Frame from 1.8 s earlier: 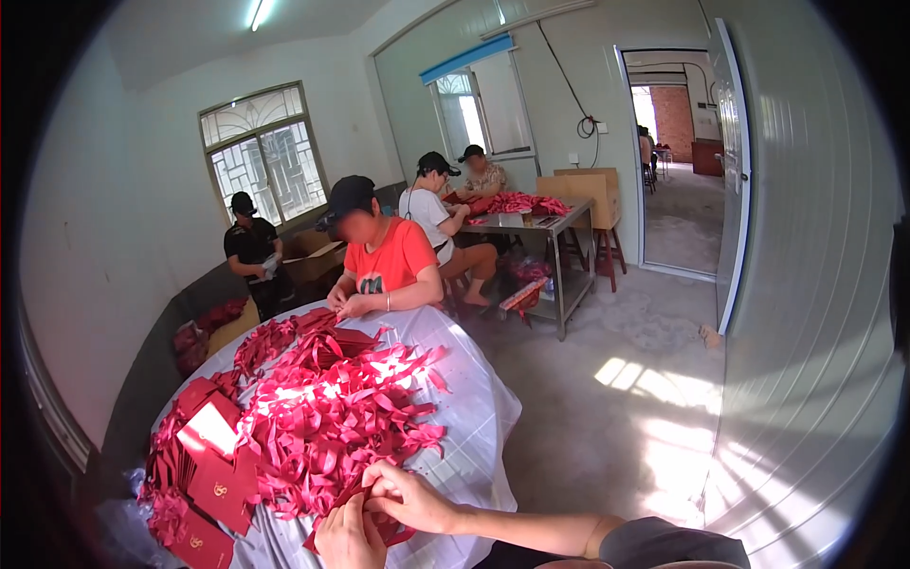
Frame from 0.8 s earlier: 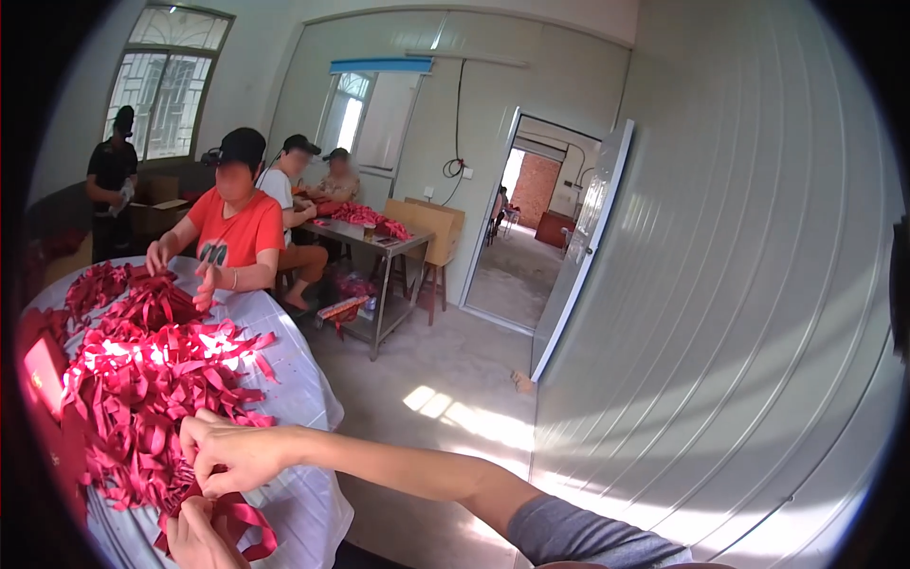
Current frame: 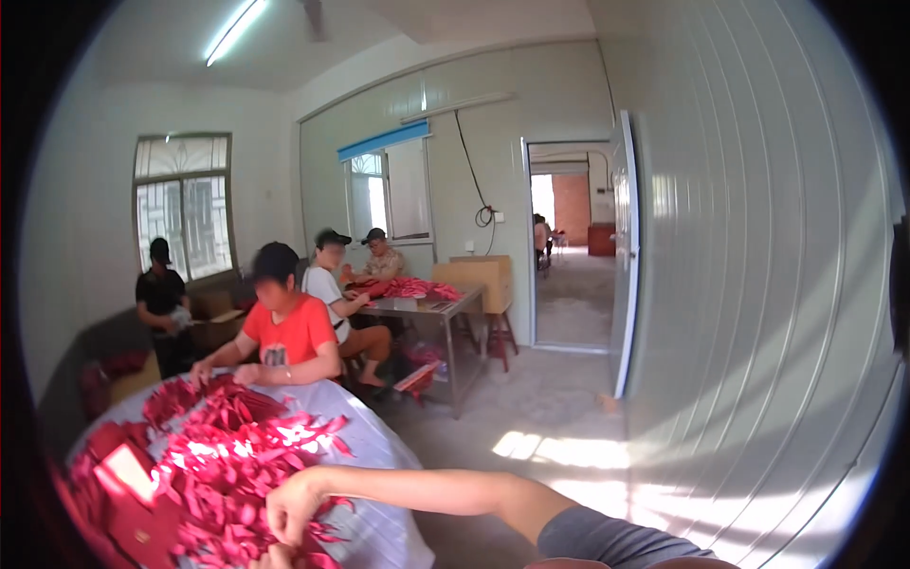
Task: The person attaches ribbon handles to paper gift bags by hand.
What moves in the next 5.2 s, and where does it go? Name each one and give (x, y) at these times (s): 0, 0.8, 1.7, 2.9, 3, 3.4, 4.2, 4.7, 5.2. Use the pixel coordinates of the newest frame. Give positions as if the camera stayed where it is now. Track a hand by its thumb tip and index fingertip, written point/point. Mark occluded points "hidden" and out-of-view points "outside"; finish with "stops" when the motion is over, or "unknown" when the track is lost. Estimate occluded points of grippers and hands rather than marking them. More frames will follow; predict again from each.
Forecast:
red paper gift bag with gold logo: (296, 558) (297, 562) (286, 565) outside outside outside outside (256, 565) outside
red satin ribbon: (291, 548) (239, 528) (245, 543) outside outside outside outside (227, 549) outside
left hand: (305, 564)/(291, 552) outside/(279, 562) (280, 565)/(271, 555) outside outside outside outside outside/(246, 561) outside
right hand: (297, 546)/(295, 546) (231, 499)/(229, 501) (272, 540)/(265, 543) (259, 559)/(268, 556) (258, 568)/(267, 565) outside outside (218, 520)/(221, 523) (233, 533)/(230, 534)

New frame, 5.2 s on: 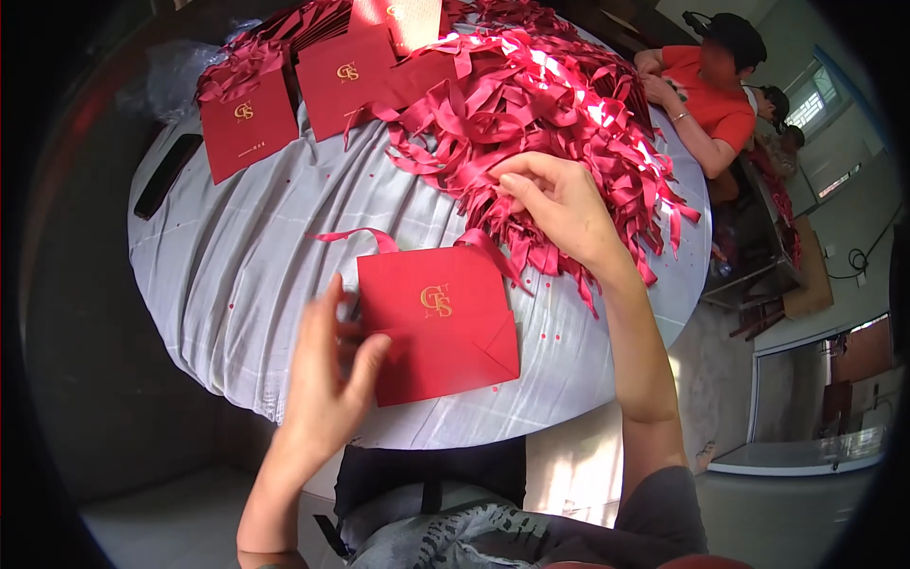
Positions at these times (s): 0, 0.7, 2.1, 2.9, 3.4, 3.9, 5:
red paper gift bag with gold logo: (438, 321) (449, 324) (470, 303) (436, 341) (452, 310) (468, 307) (505, 322)
red satin ribbon: (476, 242) (477, 240) (505, 232) (450, 255) (465, 224) (471, 238) (433, 269)
red satin ribbon: hidden hidden (741, 291) (516, 354) (522, 334) (550, 372) (531, 332)
left hand: (380, 340)/(347, 281) (438, 262)/(450, 229) (403, 256)/(411, 241) (396, 296)/(413, 285) (399, 269)/(420, 258) (421, 292)/(438, 266) (471, 340)/(495, 309)
right hand: (505, 175)/(496, 171) (501, 213)/(497, 197) (834, 337)/(838, 307) (485, 325)/(485, 282) (468, 300)/(473, 285) (471, 308)/(482, 313) (511, 329)/(532, 307)

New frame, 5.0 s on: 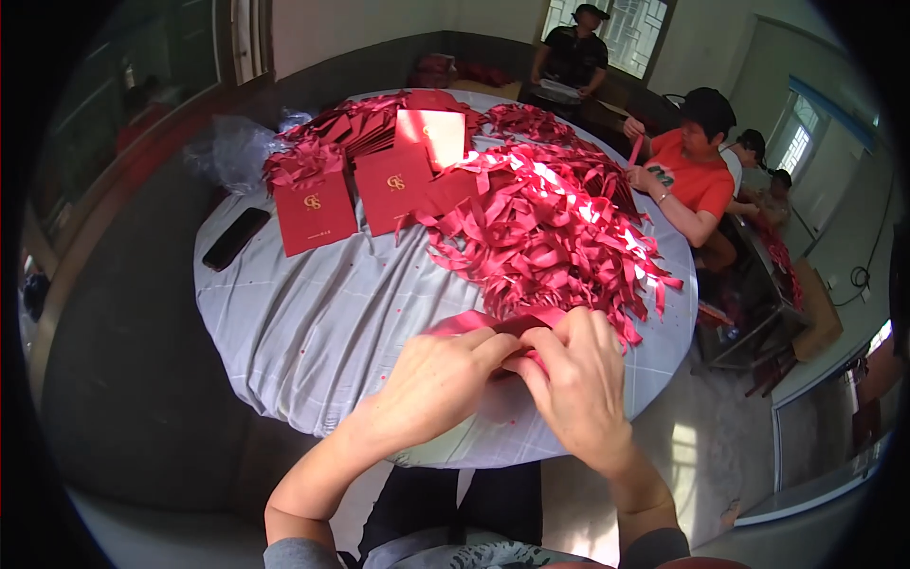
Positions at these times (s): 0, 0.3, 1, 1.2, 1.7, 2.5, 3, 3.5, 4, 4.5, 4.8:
red paper gift bag with gold logo: (515, 356) (507, 364) (534, 360) (525, 364) (534, 353) (523, 353) (492, 366) (479, 359) (466, 348) (465, 355) (459, 363)
red satin ribbon: (469, 323) (459, 325) (456, 326) (447, 321) (462, 322) (455, 327) hidden hidden hidden hidden hidden
red satin ribbon: (532, 363) (542, 386) (542, 387) (535, 389) (508, 379) (500, 366) (502, 353) (472, 334) (498, 341) (514, 352) (526, 351)
left hand: (493, 369)/(508, 347) (494, 369)/(494, 349) (506, 366)/(504, 348) (501, 363)/(497, 347) (485, 363)/(485, 352) (492, 372)/(505, 354) (469, 332)/(469, 318) (442, 310)/(441, 308) (427, 306)/(427, 301) (454, 302)/(456, 296) (455, 309)/(455, 303)
right hand: (519, 363)/(531, 345) (517, 353)/(513, 350) (515, 341)/(520, 352) (499, 342)/(504, 352) (464, 259)/(465, 267) (448, 251)/(441, 259) (483, 264)/(489, 264) (467, 337)/(479, 343) (518, 352)/(517, 358) (551, 373)/(546, 369) (561, 369)/(556, 361)

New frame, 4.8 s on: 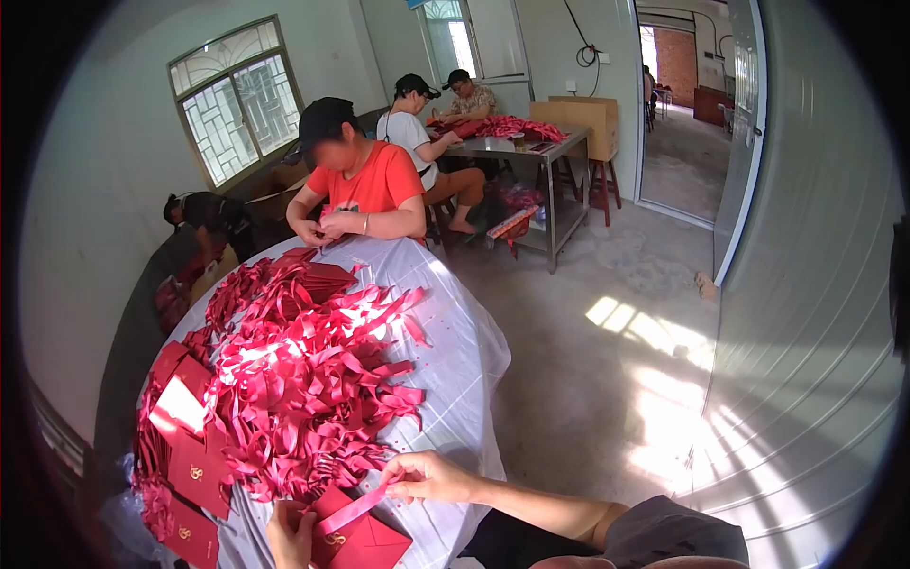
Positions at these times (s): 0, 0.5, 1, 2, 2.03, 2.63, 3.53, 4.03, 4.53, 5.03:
red paper gift bag with gold logo: (355, 536) (335, 526) (316, 510) (312, 512) (312, 514) (308, 524) (314, 530) (327, 534) (320, 519) (320, 524)
red satin ribbon: (353, 509) (357, 548) (346, 537) (335, 538) (335, 540) hidden hidden hidden (345, 532) (346, 524)
left hand: (307, 513)/(304, 508) (308, 541)/(302, 529) (293, 507)/(287, 499) (299, 506)/(290, 490) (298, 507)/(289, 491) (288, 513)/(276, 490) (287, 513)/(279, 491) (294, 508)/(286, 487) (306, 513)/(286, 498) (307, 517)/(285, 511)
right hand: (389, 490)/(382, 486) (390, 514)/(375, 515) (334, 508)/(335, 511) (320, 502)/(328, 502) (319, 502)/(328, 503) (312, 513)/(324, 513) (310, 507)/(328, 513) (337, 516)/(348, 509) (327, 505)/(310, 483) (313, 510)/(320, 501)

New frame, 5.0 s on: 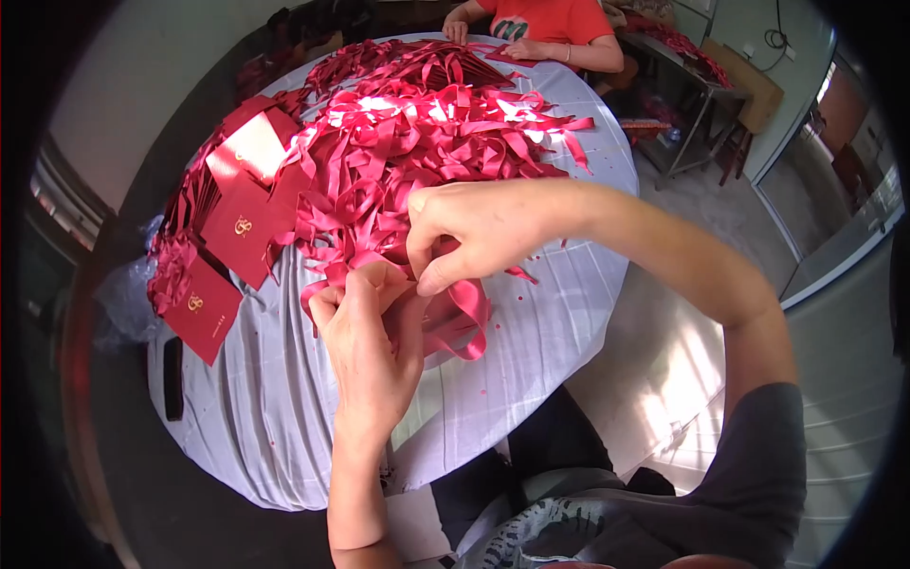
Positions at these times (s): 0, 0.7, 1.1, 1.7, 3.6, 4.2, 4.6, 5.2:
red paper gift bag with gold logo: (434, 310) (454, 301) (449, 296) (449, 293) (447, 307) (455, 305) stops
red satin ribbon: (313, 293) (331, 283) (326, 282) (323, 296) (316, 302) (325, 293) stops
red satin ribbon: (466, 320) (433, 267) (415, 224) (414, 227) (424, 238) (433, 221) stops
left hand: (413, 296)/(397, 277) (423, 299)/(425, 285) (449, 307)/(420, 287) (439, 297)/(432, 295) (439, 296)/(422, 297) (436, 299)/(419, 301) (433, 301)/(420, 304) (423, 301)/(410, 305)
right hand: (432, 288)/(439, 280) (389, 217)/(398, 223) (409, 170)/(391, 201) (392, 196)/(406, 209) (423, 188)/(414, 179) (418, 158)/(414, 154) (404, 155)/(410, 146) (414, 151)/(420, 138)

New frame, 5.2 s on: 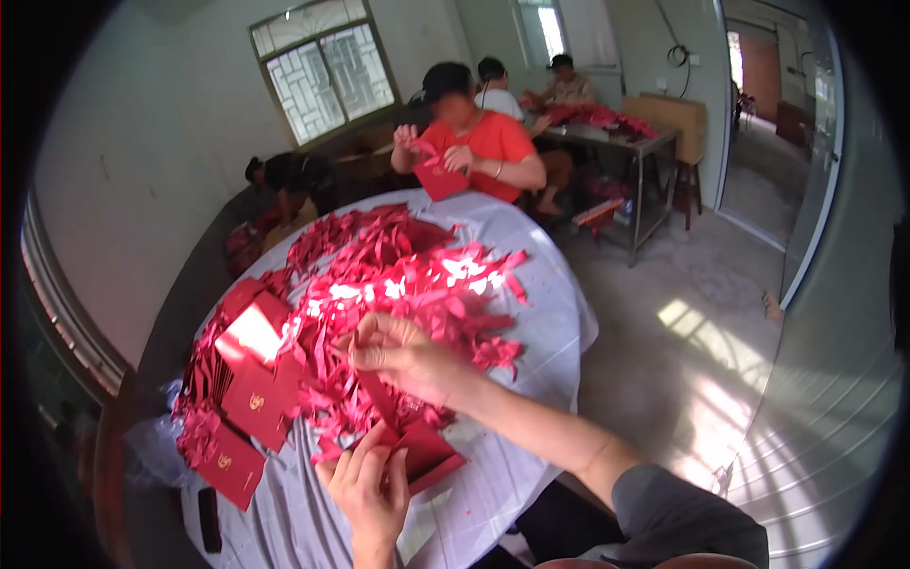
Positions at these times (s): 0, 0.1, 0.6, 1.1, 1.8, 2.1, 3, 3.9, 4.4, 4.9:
red paper gift bag with gold logo: (419, 458) (417, 468) (408, 491) (407, 492) (438, 475) (439, 475) (447, 474) (261, 490) (240, 468) (225, 470)
red satin ribbon: (324, 457) (322, 455) hidden hidden (355, 480) (355, 483) (367, 484) (198, 436) (198, 423) (200, 440)
red satin ribbon: (378, 398) (376, 398) (367, 406) (376, 413) (400, 392) (398, 396) (408, 393) (203, 426) (204, 415) (205, 432)
left hand: (394, 454)/(384, 459) (387, 456)/(377, 460) (377, 451)/(370, 452) (383, 451)/(378, 452) (403, 436)/(391, 443) (399, 435)/(391, 444) (403, 435)/(398, 447) (214, 449)/(219, 456) (214, 434)/(211, 427) (259, 422)/(229, 394)
right hand: (355, 353)/(357, 343) (366, 356)/(369, 341) (357, 371)/(361, 364) (364, 377)/(370, 369) (379, 369)/(384, 360) (377, 370)/(380, 361) (385, 366)/(390, 358) (359, 396)/(361, 389) (366, 382)/(368, 382) (363, 389)/(362, 389)

